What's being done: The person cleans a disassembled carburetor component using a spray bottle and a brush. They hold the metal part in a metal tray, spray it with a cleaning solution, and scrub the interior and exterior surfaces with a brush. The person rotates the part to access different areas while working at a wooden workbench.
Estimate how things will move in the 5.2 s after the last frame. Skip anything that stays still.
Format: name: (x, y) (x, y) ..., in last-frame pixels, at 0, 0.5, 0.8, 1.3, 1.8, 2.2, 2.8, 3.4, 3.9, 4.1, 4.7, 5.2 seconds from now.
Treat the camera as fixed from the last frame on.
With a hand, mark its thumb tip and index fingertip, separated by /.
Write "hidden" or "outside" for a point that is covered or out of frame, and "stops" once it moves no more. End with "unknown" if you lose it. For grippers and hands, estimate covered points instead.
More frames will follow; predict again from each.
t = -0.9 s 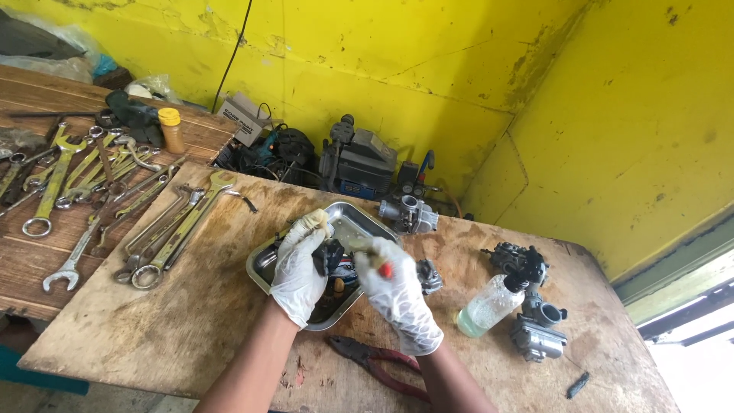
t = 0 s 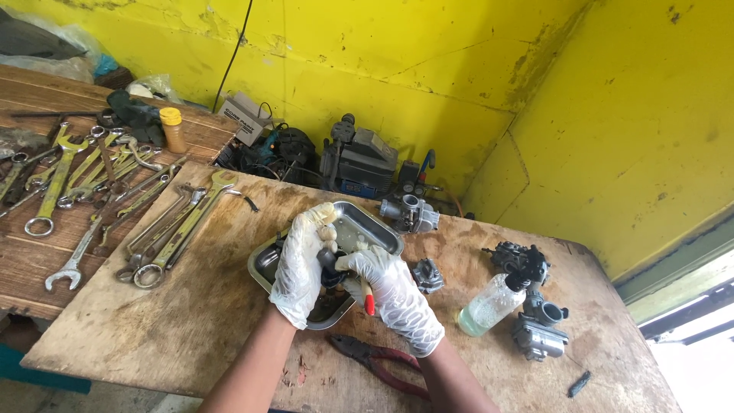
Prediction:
wooden brush with red tip: (366, 289) (361, 251) (353, 242) (378, 262) (365, 272) (365, 272) (373, 259) (372, 242) (370, 244) (371, 244) (375, 238) (340, 239)
metal carburetor body: (331, 255) (310, 244) (310, 239) (311, 242) (311, 239) (318, 236) (322, 238) (325, 236) (325, 238) (325, 238) (312, 232) (299, 219)
round black carburetor diaphragm: (329, 268) (355, 236) (345, 230) (343, 231) (343, 231) (343, 231) (343, 231) (343, 231) (343, 231) (343, 231) (343, 231) hidden
left hand: (311, 216)/(331, 209) (268, 207)/(292, 200) (268, 206)/(290, 200) (272, 205)/(293, 199) (277, 206)/(293, 202) (331, 228)/(322, 216) (330, 243)/(326, 218) (323, 248)/(318, 215) (322, 261)/(317, 215) (319, 273)/(316, 212) (327, 254)/(302, 207) (306, 213)/(294, 205)
right hand: (341, 267)/(344, 249) (368, 249)/(368, 239) (361, 242)/(357, 241) (371, 246)/(368, 245) (372, 254)/(370, 251) (371, 251)/(373, 249) (393, 247)/(396, 250) (359, 248)/(358, 232) (353, 252)/(358, 234) (352, 251)/(357, 234) (359, 243)/(363, 231) (330, 247)/(330, 238)

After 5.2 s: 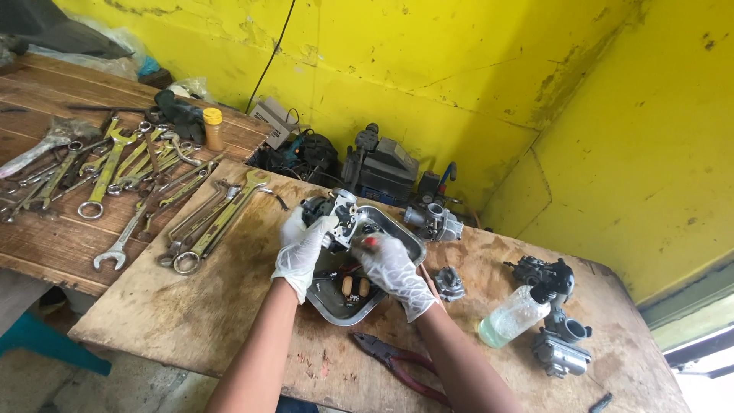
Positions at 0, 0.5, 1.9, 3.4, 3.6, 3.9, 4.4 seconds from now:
wooden brush with red tip: (367, 240) (365, 242) (389, 260) (373, 269) (376, 268) (368, 270) (377, 271)
metal carburetor body: (333, 217) (330, 213) (349, 219) (353, 227) stops
left hand: (340, 211)/(329, 203) (316, 192)/(318, 200) (334, 200)/(336, 201) (329, 222)/(332, 209) stops
right hand: (357, 247)/(358, 238) (353, 242)/(350, 233) (349, 263)/(367, 240) (368, 260)/(361, 251) (365, 266)/(363, 246) stops

